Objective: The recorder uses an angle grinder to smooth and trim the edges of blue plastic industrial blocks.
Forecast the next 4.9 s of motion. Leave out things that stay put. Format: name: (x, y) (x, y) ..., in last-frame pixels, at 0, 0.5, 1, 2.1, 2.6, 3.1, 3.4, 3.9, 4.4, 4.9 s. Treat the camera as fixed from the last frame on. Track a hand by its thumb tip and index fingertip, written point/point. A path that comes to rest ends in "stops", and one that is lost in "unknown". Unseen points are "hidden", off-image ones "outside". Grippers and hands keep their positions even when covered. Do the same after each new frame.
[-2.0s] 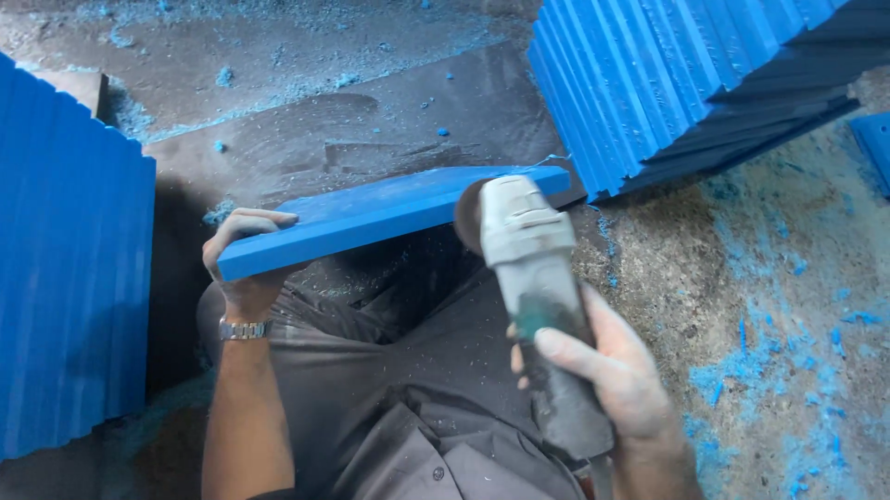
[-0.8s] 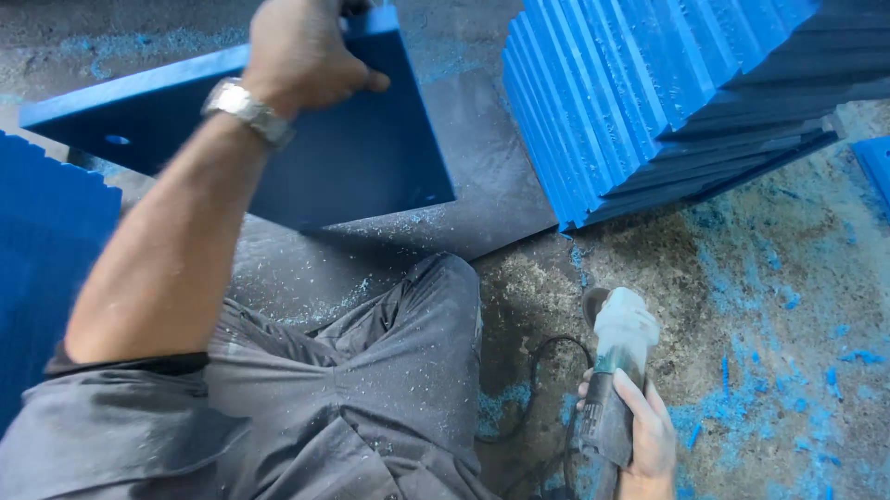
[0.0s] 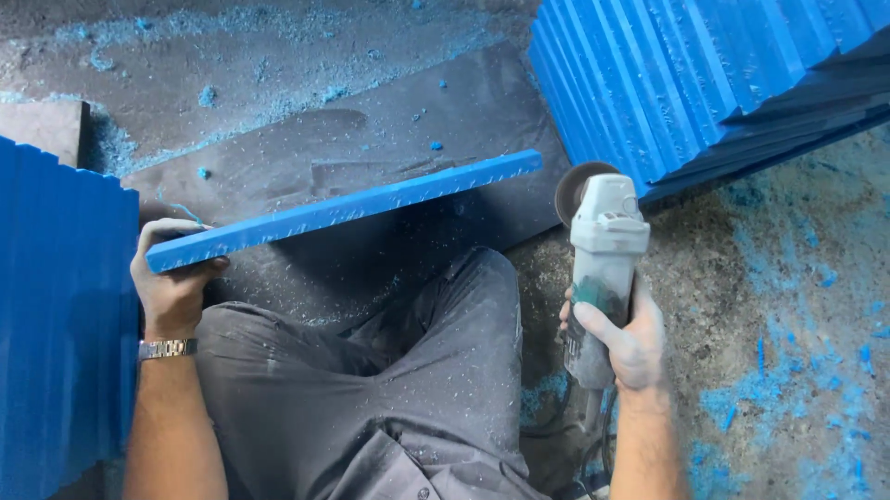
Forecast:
blue plastic slab: (348, 212) (346, 210) (342, 208) (343, 210) (301, 223) (315, 219) (358, 210) (327, 222) (319, 224) (336, 226)
grey angle grinder: (602, 271) (584, 236) (495, 256) (552, 246) (358, 284) (368, 288) (312, 301) (239, 320) (276, 320) (319, 319)
left hand: (227, 257)/(196, 233) (222, 253)/(192, 233) (214, 247)/(188, 229) (221, 255)/(185, 234) (230, 258)/(185, 236) (231, 262)/(183, 241) (227, 259)/(181, 239) (226, 264)/(186, 244) stops
right hand: (583, 307)/(594, 271) (565, 269)/(578, 230) (484, 300)/(507, 232) (520, 276)/(538, 238) (351, 342)/(382, 257) (355, 341)/(381, 266) (299, 363)/(324, 274) (239, 386)/(263, 290) (264, 382)/(292, 295) (301, 383)/(323, 308)

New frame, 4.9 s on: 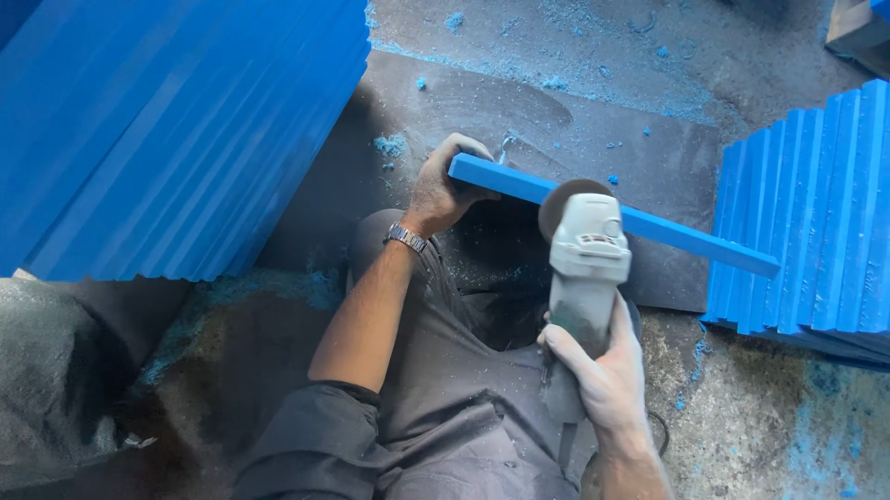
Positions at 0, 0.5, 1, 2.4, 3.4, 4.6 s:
blue plastic slab: (629, 222) (614, 222) (586, 213) (618, 173) (671, 231) (669, 229)
grey angle grinder: (583, 289) (487, 262) (625, 337) (712, 488) (849, 431) (827, 400)
left hand: (497, 195)/(485, 159) (488, 195)/(482, 162) (484, 202)/(481, 173) (776, 220)/(790, 195) (586, 228)/(589, 183) (579, 229)/(576, 175)
right hand: (542, 331)/(577, 280) (465, 319)/(504, 243) (603, 368)/(611, 326) (713, 493)/(705, 473) (816, 459)/(833, 419) (782, 419)/(798, 384)

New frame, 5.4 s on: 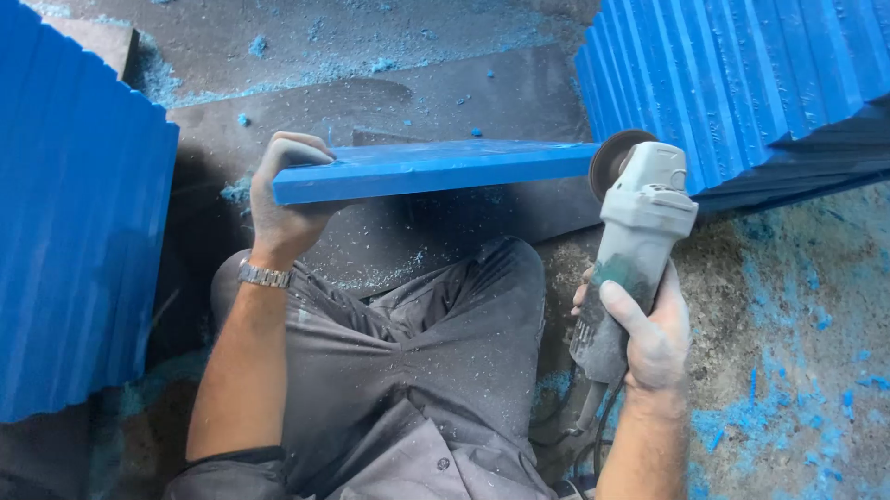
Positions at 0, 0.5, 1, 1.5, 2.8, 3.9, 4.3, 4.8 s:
blue plastic slab: (445, 167) (448, 171) (461, 171) (424, 172) (459, 176) (462, 90) (406, 157) (414, 185)
grey angle grinder: (629, 254) (387, 278) (424, 280) (485, 294) (695, 316) (656, 366) (650, 334) (616, 281)
left hand: (369, 198)/(325, 159) (345, 182)/(319, 161) (360, 199)/(316, 164) (363, 205)/(319, 165) (376, 197)/(310, 159) (518, 24)/outside (286, 182)/(265, 149) (301, 215)/(273, 179)
right hand: (601, 290)/(616, 250) (379, 343)/(418, 248) (401, 340)/(437, 260) (458, 341)/(478, 287) (700, 313)/(684, 293) (651, 380)/(638, 358) (635, 355)/(633, 325) (591, 299)/(606, 274)

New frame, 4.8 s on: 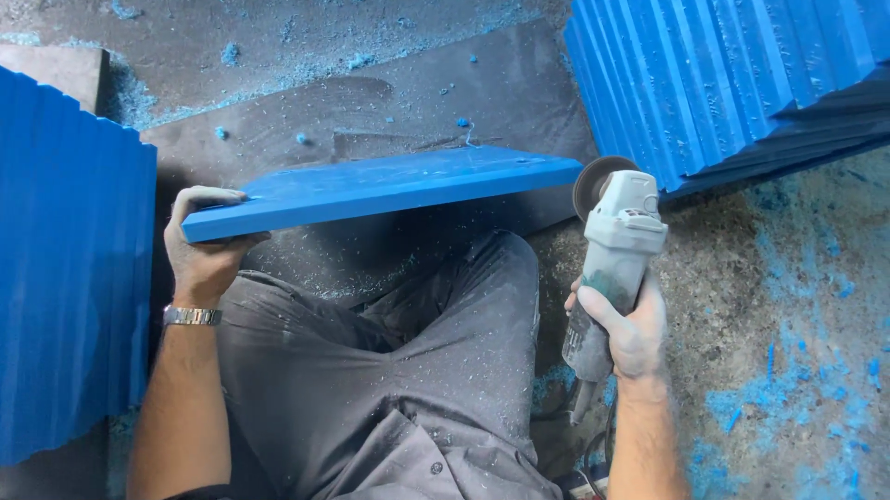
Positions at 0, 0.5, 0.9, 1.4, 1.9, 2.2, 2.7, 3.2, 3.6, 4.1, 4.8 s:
blue plastic slab: (389, 186) (385, 180) (405, 175) (401, 180) (390, 183) (409, 165) (387, 159) (394, 160) (395, 158) (400, 165) (412, 159)
grey angle grinder: (612, 271) (458, 310) (272, 325) (539, 283) (690, 354) (611, 298) (612, 283) (605, 282) (593, 287) (593, 292) (590, 348)
left hand: (273, 230)/(236, 197) (274, 221)/(223, 189) (256, 205)/(238, 187) (290, 222)/(242, 190) (293, 196)/(248, 177) (370, 190)/(360, 148) (388, 185)/(381, 145) (396, 184)/(392, 140) (399, 184)/(388, 145) (397, 192)/(387, 152) (387, 162)/(375, 138)
right hand: (585, 293)/(600, 264) (443, 358)/(455, 303) (260, 379)/(287, 293) (534, 297)/(530, 271) (685, 388)/(671, 342) (582, 339)/(635, 303) (573, 317)/(615, 292) (566, 332)/(594, 304) (578, 346)/(584, 314) (575, 346)/(581, 314) (599, 307)/(608, 288)

